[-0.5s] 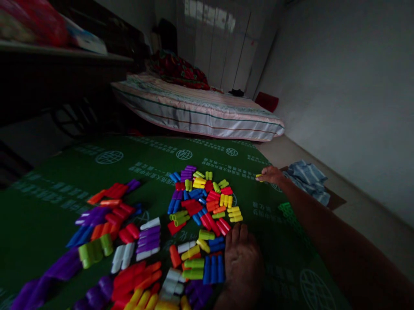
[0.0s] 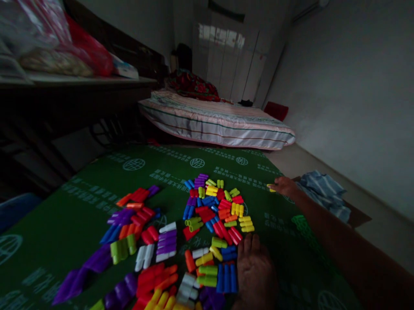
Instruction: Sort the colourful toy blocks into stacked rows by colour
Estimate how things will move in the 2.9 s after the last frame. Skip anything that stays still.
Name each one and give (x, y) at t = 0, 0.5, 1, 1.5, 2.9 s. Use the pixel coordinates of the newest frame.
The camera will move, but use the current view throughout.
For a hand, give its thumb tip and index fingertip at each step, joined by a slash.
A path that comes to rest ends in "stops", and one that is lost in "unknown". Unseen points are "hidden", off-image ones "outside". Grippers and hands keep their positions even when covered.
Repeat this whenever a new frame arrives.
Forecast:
yellow toy block: (212, 191) (212, 191) (216, 199) (213, 206) (213, 206)
right hand: (269, 186)/(274, 188) (218, 194)/(219, 191) (223, 203)/(221, 204) (241, 196)/(239, 193) (240, 212)/(238, 209)

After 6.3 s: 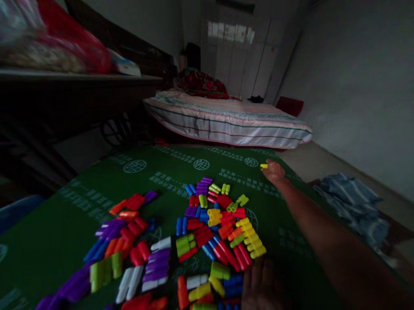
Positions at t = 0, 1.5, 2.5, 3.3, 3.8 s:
small yellow toy block: (217, 286) (217, 286) (222, 285) (267, 175) (266, 173)
right hand: (262, 169)/(264, 163) (258, 247)/(245, 234) (231, 283)/(223, 287) (266, 177)/(268, 172) (263, 176)/(265, 170)

